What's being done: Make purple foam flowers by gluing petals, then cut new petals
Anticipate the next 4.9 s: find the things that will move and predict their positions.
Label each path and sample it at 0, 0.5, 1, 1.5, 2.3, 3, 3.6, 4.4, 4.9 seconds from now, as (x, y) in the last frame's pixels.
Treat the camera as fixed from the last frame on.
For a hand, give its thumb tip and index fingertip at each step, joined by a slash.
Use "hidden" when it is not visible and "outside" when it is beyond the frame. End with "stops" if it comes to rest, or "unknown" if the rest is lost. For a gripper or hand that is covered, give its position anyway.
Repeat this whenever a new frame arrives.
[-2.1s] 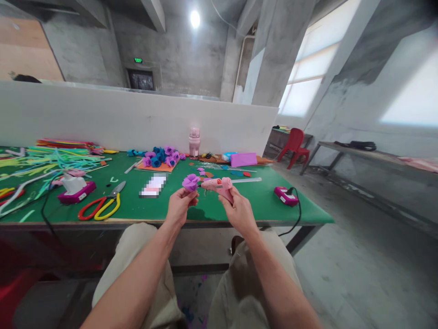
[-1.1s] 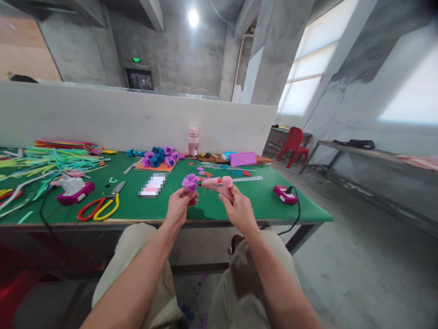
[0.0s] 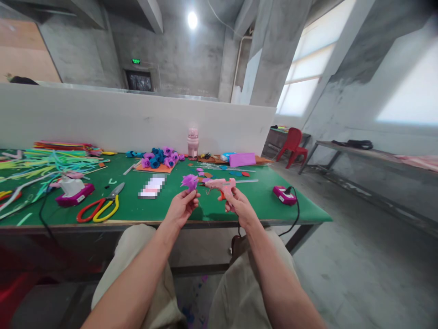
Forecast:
purple foam flower on a wire stem: (190, 182) (186, 179) (189, 182) (193, 183) (193, 183) (194, 183) (202, 187) (196, 184) (205, 186)
pink hot glue gun: (223, 186) (243, 180) (246, 188) (251, 190) stops
left hand: (198, 191)/(195, 191) (194, 189)/(192, 189) (197, 190)/(195, 190) (201, 192)/(199, 189) (200, 194)/(198, 190) (201, 193)/(198, 193) (205, 199)/(205, 195) (203, 195)/(200, 194) (209, 198)/(208, 197)
right hand: (224, 190)/(221, 189) (242, 182)/(241, 184) (245, 185)/(245, 185) (206, 194)/(201, 188) (200, 200)/(197, 187) (213, 189)/(208, 194) (199, 194)/(202, 192) (218, 187)/(214, 193) (204, 195)/(203, 195)

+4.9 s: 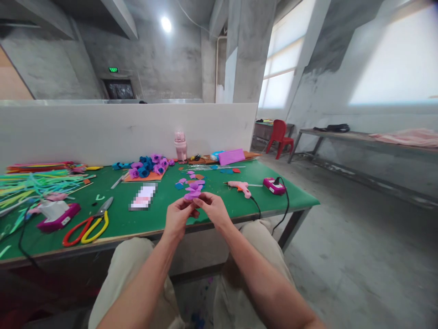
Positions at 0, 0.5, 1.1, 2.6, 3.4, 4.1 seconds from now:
purple foam flower on a wire stem: (194, 190) (200, 192) (195, 197) (199, 198) (190, 195) (192, 192)
left hand: (199, 202)/(198, 200) (191, 204)/(191, 195) (188, 204)/(192, 202) (186, 206)/(186, 200) (199, 207)/(201, 202) (200, 204)/(199, 209)
right hand: (194, 199)/(193, 199) (202, 199)/(202, 200) (199, 206)/(199, 210) (203, 206)/(200, 207) (197, 204)/(197, 211) (208, 194)/(204, 190)

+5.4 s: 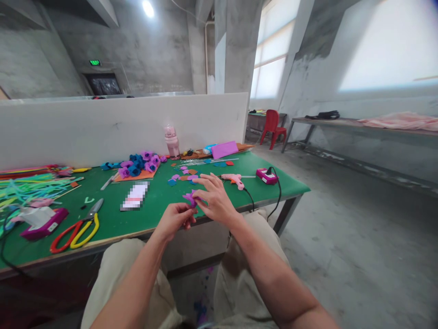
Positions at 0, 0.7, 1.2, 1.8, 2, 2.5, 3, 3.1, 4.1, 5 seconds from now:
purple foam flower on a wire stem: (191, 198) (175, 190) (176, 190) (183, 191) (174, 192) (177, 189) (180, 191) (179, 191) (178, 190) (166, 187)
left hand: (199, 210)/(195, 217) (186, 198)/(186, 199) (186, 199)/(186, 200) (191, 202)/(189, 204) (180, 200)/(180, 202) (186, 200)/(184, 198) (188, 200)/(186, 198) (188, 200)/(186, 199) (183, 201)/(183, 198) (180, 195)/(178, 199)
right hand: (197, 199)/(192, 199) (208, 188)/(203, 184) (187, 197)/(186, 199) (194, 192)/(191, 192) (194, 189)/(191, 194) (186, 195)/(190, 197) (188, 193)/(193, 197) (188, 193)/(194, 197) (189, 192)/(190, 197) (190, 192)/(190, 199)

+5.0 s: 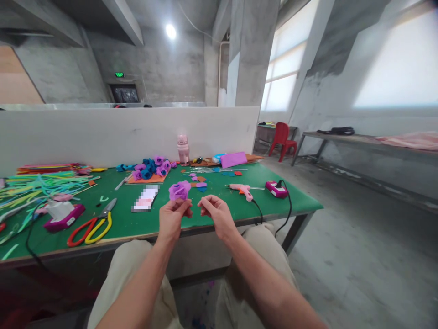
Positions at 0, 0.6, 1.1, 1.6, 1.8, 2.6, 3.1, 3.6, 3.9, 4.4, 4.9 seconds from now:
purple foam flower on a wire stem: (179, 191) (185, 193) (183, 194) (173, 192) (177, 193) (190, 206) (196, 205) (188, 194) (191, 200) (192, 203) (196, 204)
left hand: (191, 200)/(189, 204) (197, 206)/(194, 200) (193, 210)/(193, 203) (189, 201)/(186, 202) (192, 201)/(189, 203) (190, 207)/(192, 206) (191, 209)/(195, 208) (190, 203)/(190, 203) (188, 206)/(191, 205) (192, 208)/(192, 213) (196, 208)/(196, 211)
right hand: (201, 198)/(201, 205) (190, 206)/(191, 201) (187, 210)/(189, 201) (204, 196)/(200, 198) (204, 196)/(200, 200) (206, 197)/(203, 202) (206, 198)/(204, 201) (204, 198)/(204, 204) (206, 196)/(204, 200) (208, 197)/(208, 204) (203, 200)/(203, 207)

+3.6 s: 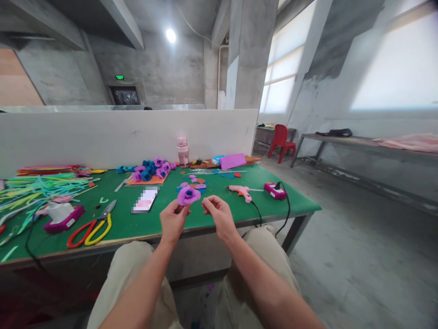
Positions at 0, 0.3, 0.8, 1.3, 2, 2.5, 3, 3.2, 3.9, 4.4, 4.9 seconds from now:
purple foam flower on a wire stem: (188, 196) (191, 202) (192, 205) (196, 205) (192, 202) (192, 197) (195, 194) (195, 194) (198, 194) (225, 182) (189, 205)
left hand: (190, 205)/(190, 205) (188, 207)/(191, 206) (192, 209)/(191, 215) (195, 210)/(196, 213) (195, 210)/(197, 215) (199, 208)/(198, 209) (202, 210)/(201, 213) (202, 209)/(200, 211) (204, 210)/(203, 210) (173, 198)/(172, 197) (195, 218)/(195, 209)
right hand: (204, 200)/(204, 206) (205, 197)/(204, 202) (208, 199)/(208, 205) (203, 202)/(202, 208) (211, 195)/(209, 201) (193, 209)/(194, 205) (196, 204)/(195, 206) (196, 205)/(196, 205) (200, 202)/(200, 202) (223, 191)/(225, 190) (191, 210)/(191, 207)

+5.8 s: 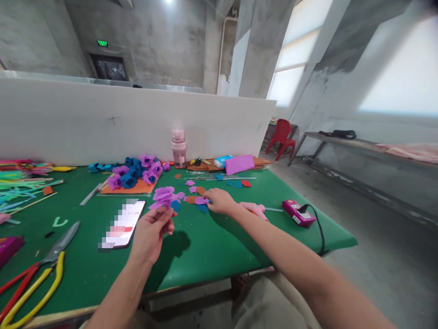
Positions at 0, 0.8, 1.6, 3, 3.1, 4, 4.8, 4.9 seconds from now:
purple foam flower on a wire stem: (164, 197) (159, 201) (154, 200) (151, 200) (151, 200) (153, 201) (154, 202) (156, 203)
large purple foam petal: (202, 200) (210, 184) hidden (206, 206) stops
blue foam petal: (176, 206) (176, 206) (176, 206) (176, 206) (174, 205) (205, 187) (201, 198) (201, 198)
left hand: (175, 211)/(169, 214) (169, 215)/(164, 216) (164, 215)/(159, 216) (161, 214)/(157, 216) (162, 214)/(157, 216) (163, 215)/(159, 216) (164, 215)/(162, 216) (164, 215)/(162, 215)
right hand: (209, 202)/(204, 200) (213, 180)/(213, 181) (198, 201)/(194, 200) (193, 192)/(190, 192) (179, 205)/(177, 202) (212, 187)/(208, 186) (205, 192)/(203, 192) (198, 194)/(196, 195)

